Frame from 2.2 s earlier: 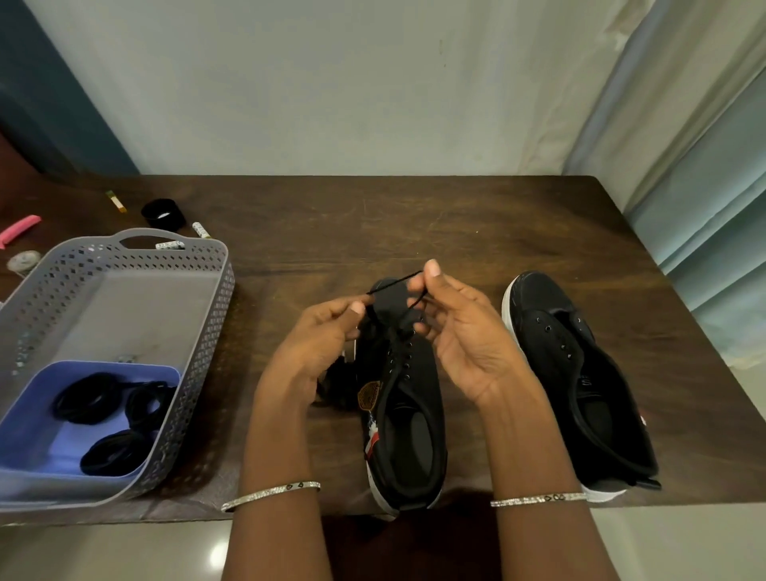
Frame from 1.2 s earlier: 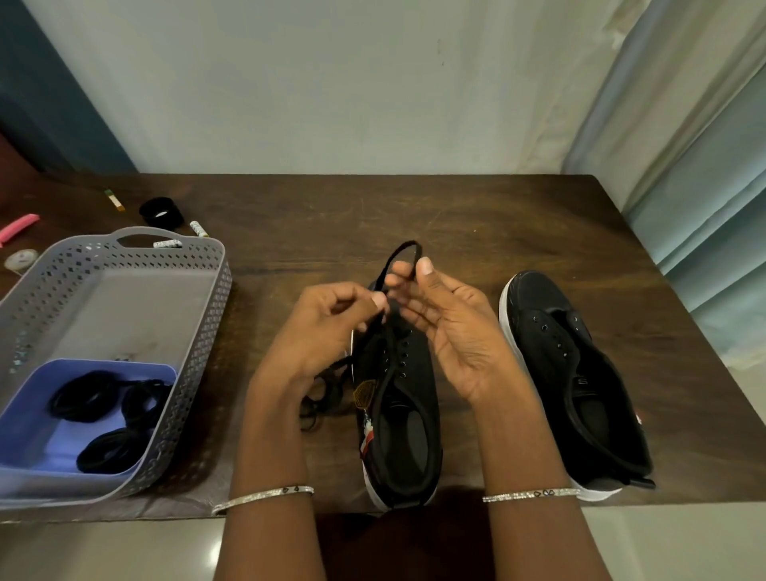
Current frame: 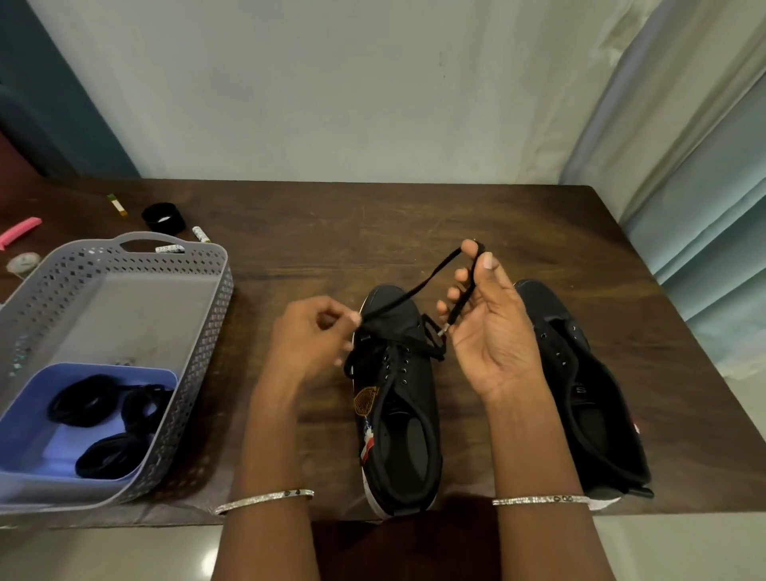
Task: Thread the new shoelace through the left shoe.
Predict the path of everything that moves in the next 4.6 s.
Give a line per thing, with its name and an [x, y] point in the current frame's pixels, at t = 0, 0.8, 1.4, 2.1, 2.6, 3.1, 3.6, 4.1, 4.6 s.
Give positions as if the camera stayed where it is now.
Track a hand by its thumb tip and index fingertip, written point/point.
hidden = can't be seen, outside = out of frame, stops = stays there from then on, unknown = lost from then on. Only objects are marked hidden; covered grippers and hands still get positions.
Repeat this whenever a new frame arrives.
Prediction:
black shoelace: [389, 308] [346, 318] [309, 322] [386, 313] [307, 322] [308, 322] [314, 323] stops
black sneaker with gold badge: [396, 404] [396, 404] [396, 404] [396, 404] [402, 398] [407, 395] stops
left hand: [354, 317]/[354, 321] [209, 311]/[219, 315] [402, 314]/[419, 291] [375, 303]/[387, 301] [406, 327]/[398, 327] [396, 322]/[398, 311] [399, 323]/[403, 328] [404, 328]/[407, 332] [402, 324]/[405, 335]
right hand: [477, 256]/[460, 245] [457, 301]/[447, 285] [398, 316]/[387, 311] [393, 360]/[400, 323] [406, 360]/[406, 330] [412, 346]/[403, 337] [431, 348]/[414, 339] stops

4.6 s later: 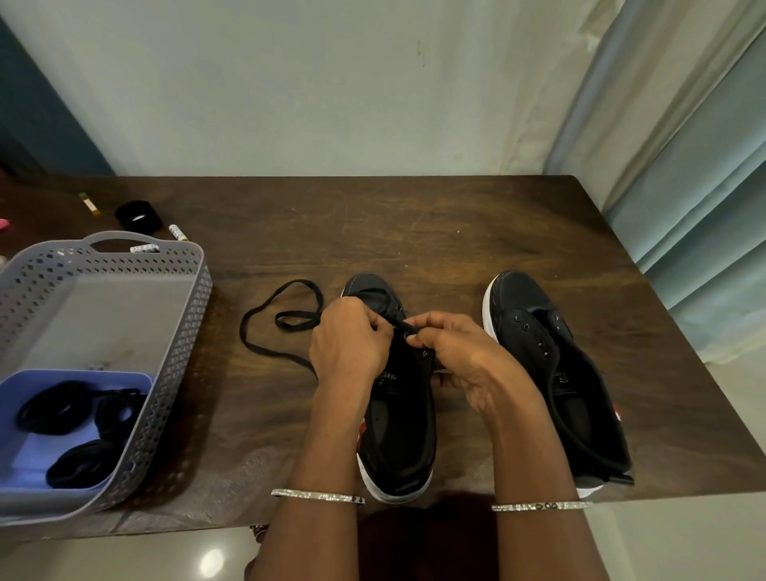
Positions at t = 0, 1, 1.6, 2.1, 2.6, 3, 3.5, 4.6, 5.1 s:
black shoelace: [294, 320] [289, 319] [354, 318] [350, 319] [355, 320] [365, 319] [392, 321] [374, 324] [380, 323]
left hand: [384, 319]/[387, 330] [375, 313]/[378, 312] [409, 340]/[321, 298] [402, 347]/[316, 302] [402, 345]/[314, 300] [405, 349]/[316, 299] [402, 348]/[313, 300] [405, 348]/[317, 301] [406, 349]/[331, 307]
right hand: [411, 342]/[395, 332] [402, 316]/[402, 330] [431, 275]/[429, 279] [405, 313]/[402, 320] [402, 326]/[408, 333] [436, 271]/[437, 290] [418, 276]/[408, 288] [393, 324]/[404, 330] [414, 310]/[406, 330]

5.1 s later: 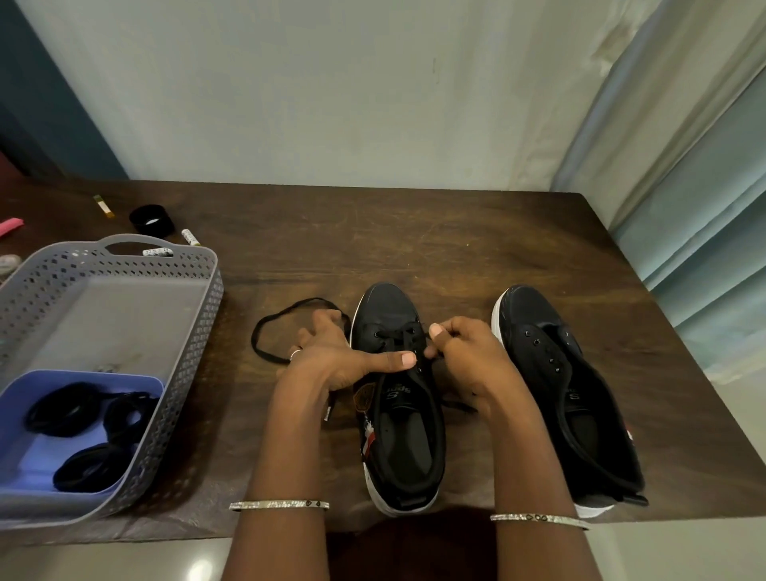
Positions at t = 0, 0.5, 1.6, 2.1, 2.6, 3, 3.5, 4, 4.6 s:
black shoelace: [393, 334] [392, 335] [391, 338] [392, 339] [352, 318] [366, 315] [423, 297] [398, 309] [401, 300]
left hand: [421, 361]/[343, 316] [387, 349]/[384, 356] [375, 339]/[373, 346] [358, 339]/[347, 354] [346, 273]/[373, 293] [362, 311]/[379, 292] [315, 318]/[321, 318] [396, 314]/[409, 283] [328, 294]/[350, 282]
right hand: [426, 322]/[418, 342] [414, 333]/[420, 342] [418, 340]/[420, 351] [419, 341]/[423, 352] [352, 322]/[355, 340] [373, 309]/[363, 330] [540, 266]/[534, 290] [410, 305]/[397, 324] [450, 299]/[448, 296]

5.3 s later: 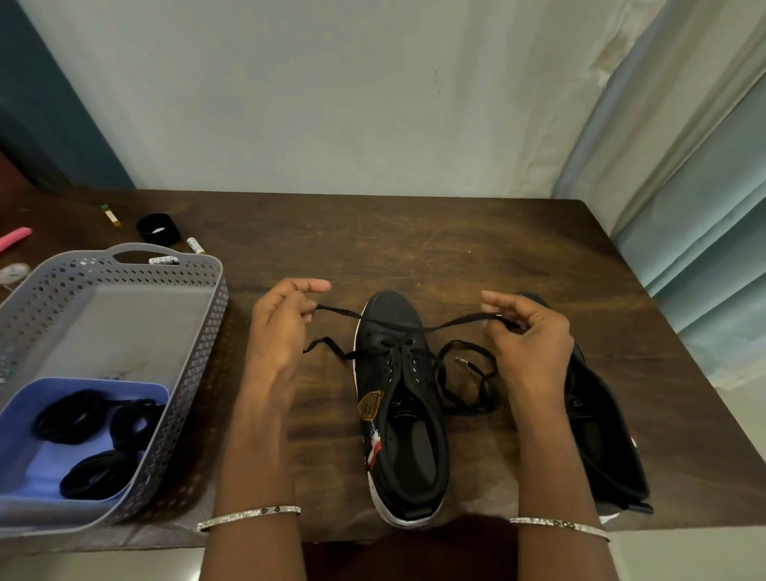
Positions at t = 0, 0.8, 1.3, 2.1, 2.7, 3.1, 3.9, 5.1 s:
black shoelace: [413, 328] [385, 317] [396, 312] [386, 317] [394, 322] [402, 315] [399, 347] [416, 341]
black sneaker with gold badge: [401, 410] [401, 410] [401, 410] [401, 410] [401, 410] [401, 410] [401, 410] [406, 395]
left hand: [304, 303]/[330, 288] [368, 311]/[373, 286] [356, 309]/[361, 292] [349, 310]/[343, 288] [382, 311]/[388, 293] [371, 306]/[375, 312] [398, 332]/[408, 340] [403, 341]/[406, 343]
right hand: [492, 323]/[483, 291] [397, 322]/[396, 312] [419, 336]/[424, 312] [413, 318]/[410, 328] [411, 313]/[411, 316] [433, 317]/[435, 311] [402, 340]/[411, 326] [424, 353]/[413, 350]

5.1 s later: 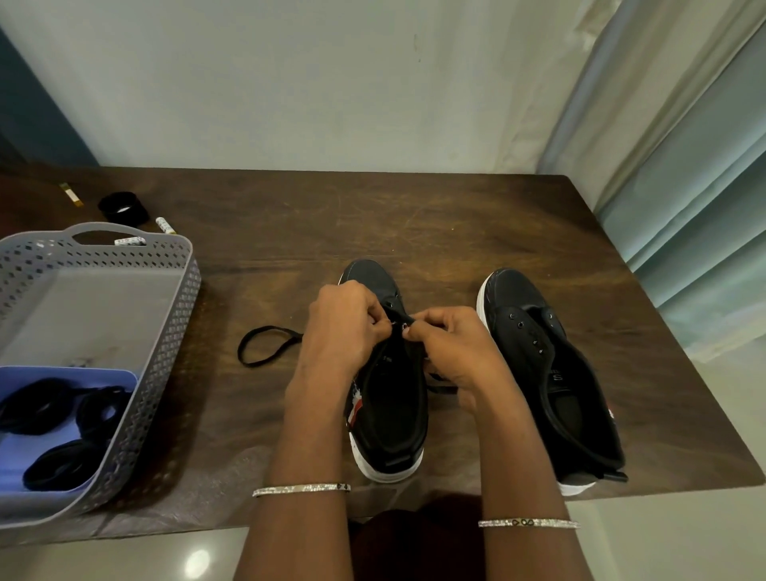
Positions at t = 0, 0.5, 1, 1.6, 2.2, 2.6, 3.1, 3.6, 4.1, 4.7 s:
black shoelace: [396, 320] [395, 314] [394, 310] [385, 314] [385, 314] [417, 315] [390, 316] [396, 316] [426, 344] [426, 337]
left hand: [383, 320]/[386, 322] [383, 314]/[388, 314] [402, 328]/[335, 279] [399, 337]/[314, 280] [399, 338]/[313, 281] [400, 340]/[314, 283] [398, 339]/[313, 284] [400, 339]/[327, 288] [375, 314]/[367, 292] [409, 335]/[371, 293]
right hand: [404, 332]/[393, 329] [402, 307]/[394, 320] [422, 292]/[411, 301] [405, 321]/[404, 332] [398, 322]/[399, 327] [456, 259]/[449, 269] [404, 309]/[402, 318] [396, 320]/[403, 320] [426, 308]/[418, 310] [430, 303]/[420, 312]

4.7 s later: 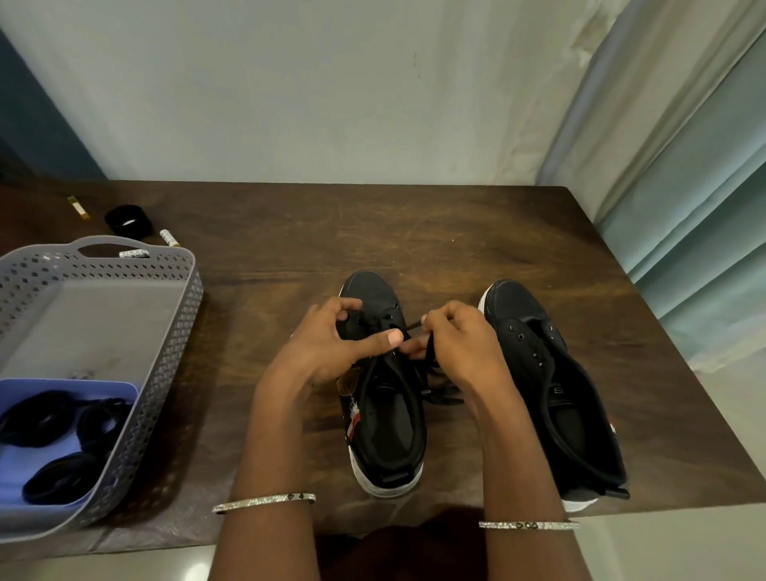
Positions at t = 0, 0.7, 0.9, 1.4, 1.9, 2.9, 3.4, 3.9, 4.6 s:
black shoelace: [425, 350] [408, 340] [407, 341] [409, 345] [414, 350] [432, 360] [440, 352] [437, 354] [440, 363]
left hand: [407, 349]/[371, 305] [405, 345]/[393, 310] [401, 343]/[391, 311] [400, 350]/[392, 311] [402, 344]/[350, 295] [402, 324]/[416, 295] [416, 316]/[419, 309] [411, 305]/[416, 308] [433, 298]/[440, 275]
right hand: [429, 316]/[419, 325] [395, 320]/[397, 331] [397, 323]/[400, 336] [402, 330]/[406, 342] [408, 338]/[414, 353] [427, 295]/[421, 333] [463, 286]/[444, 291] [429, 304]/[431, 324] [435, 286]/[426, 317]

